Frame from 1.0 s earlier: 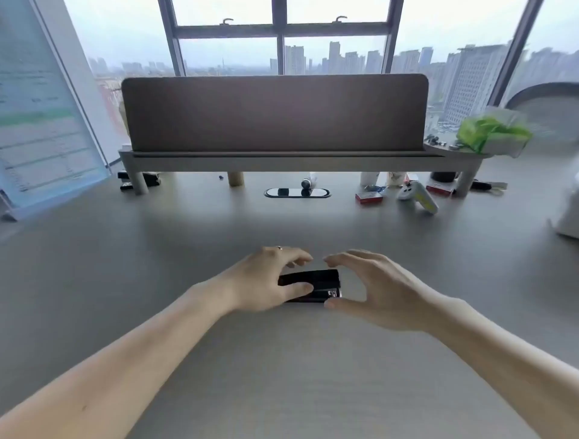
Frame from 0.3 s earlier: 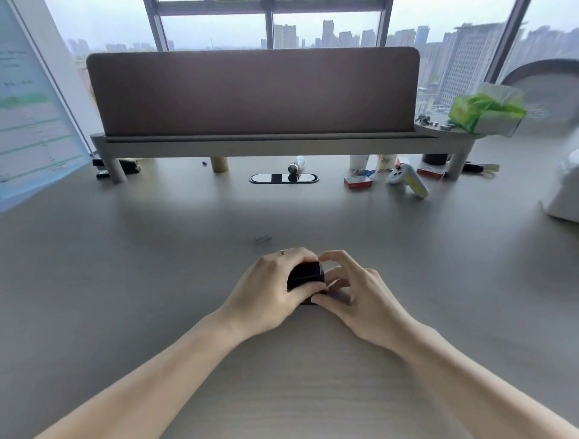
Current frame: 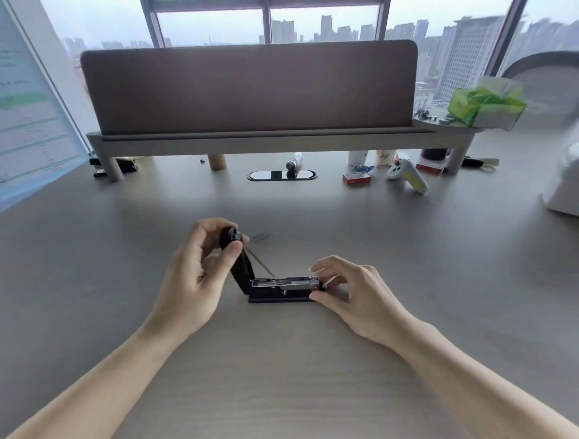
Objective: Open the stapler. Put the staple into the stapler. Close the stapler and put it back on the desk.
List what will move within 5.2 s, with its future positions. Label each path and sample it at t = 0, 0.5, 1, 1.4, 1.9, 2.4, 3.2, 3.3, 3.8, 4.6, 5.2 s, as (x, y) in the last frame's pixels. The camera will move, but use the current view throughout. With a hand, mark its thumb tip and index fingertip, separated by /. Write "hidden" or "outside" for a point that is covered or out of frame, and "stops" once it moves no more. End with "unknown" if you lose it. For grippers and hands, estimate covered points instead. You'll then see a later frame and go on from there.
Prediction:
black stapler: (276, 288) (265, 289) (272, 291) (272, 291) (272, 291) (272, 291) (272, 291) (272, 291) (281, 291) (274, 289) (292, 285)
silver strip of staples: (260, 237) (260, 237) (260, 237) (276, 241) (299, 247) (302, 250) (301, 280) (301, 281) (299, 281) hidden hidden
left hand: (236, 245)/(234, 235) (214, 290)/(217, 273) (236, 256)/(235, 250) (264, 235)/(262, 226) (302, 251)/(303, 236) (297, 241)/(292, 244) (297, 282)/(295, 279) (297, 282)/(296, 279) (287, 291)/(283, 283) (243, 279)/(252, 250) (309, 256)/(287, 278)
right hand: (312, 292)/(312, 272) (313, 293)/(311, 280) (327, 259)/(317, 255) (326, 264)/(323, 253) (314, 232)/(310, 248) (312, 253)/(312, 252) (316, 285)/(318, 284) (316, 284)/(318, 283) (317, 286)/(318, 284) (310, 299)/(316, 267) (312, 298)/(317, 261)

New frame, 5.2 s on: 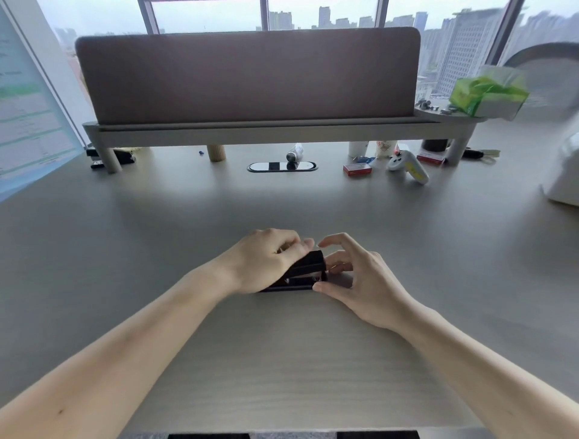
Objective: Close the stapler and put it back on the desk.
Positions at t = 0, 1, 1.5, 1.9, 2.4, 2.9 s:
black stapler: (296, 272) (293, 272) (276, 232) (258, 186) (261, 174) (262, 172)
left hand: (312, 244)/(290, 266) (295, 271)/(278, 256) (265, 247)/(249, 237) (254, 193)/(243, 189) (257, 180)/(247, 176) (259, 174)/(245, 169)
right hand: (314, 286)/(320, 249) (316, 290)/(320, 247) (315, 296)/(315, 245) (302, 264)/(300, 224) (302, 260)/(299, 220) (302, 259)/(298, 220)

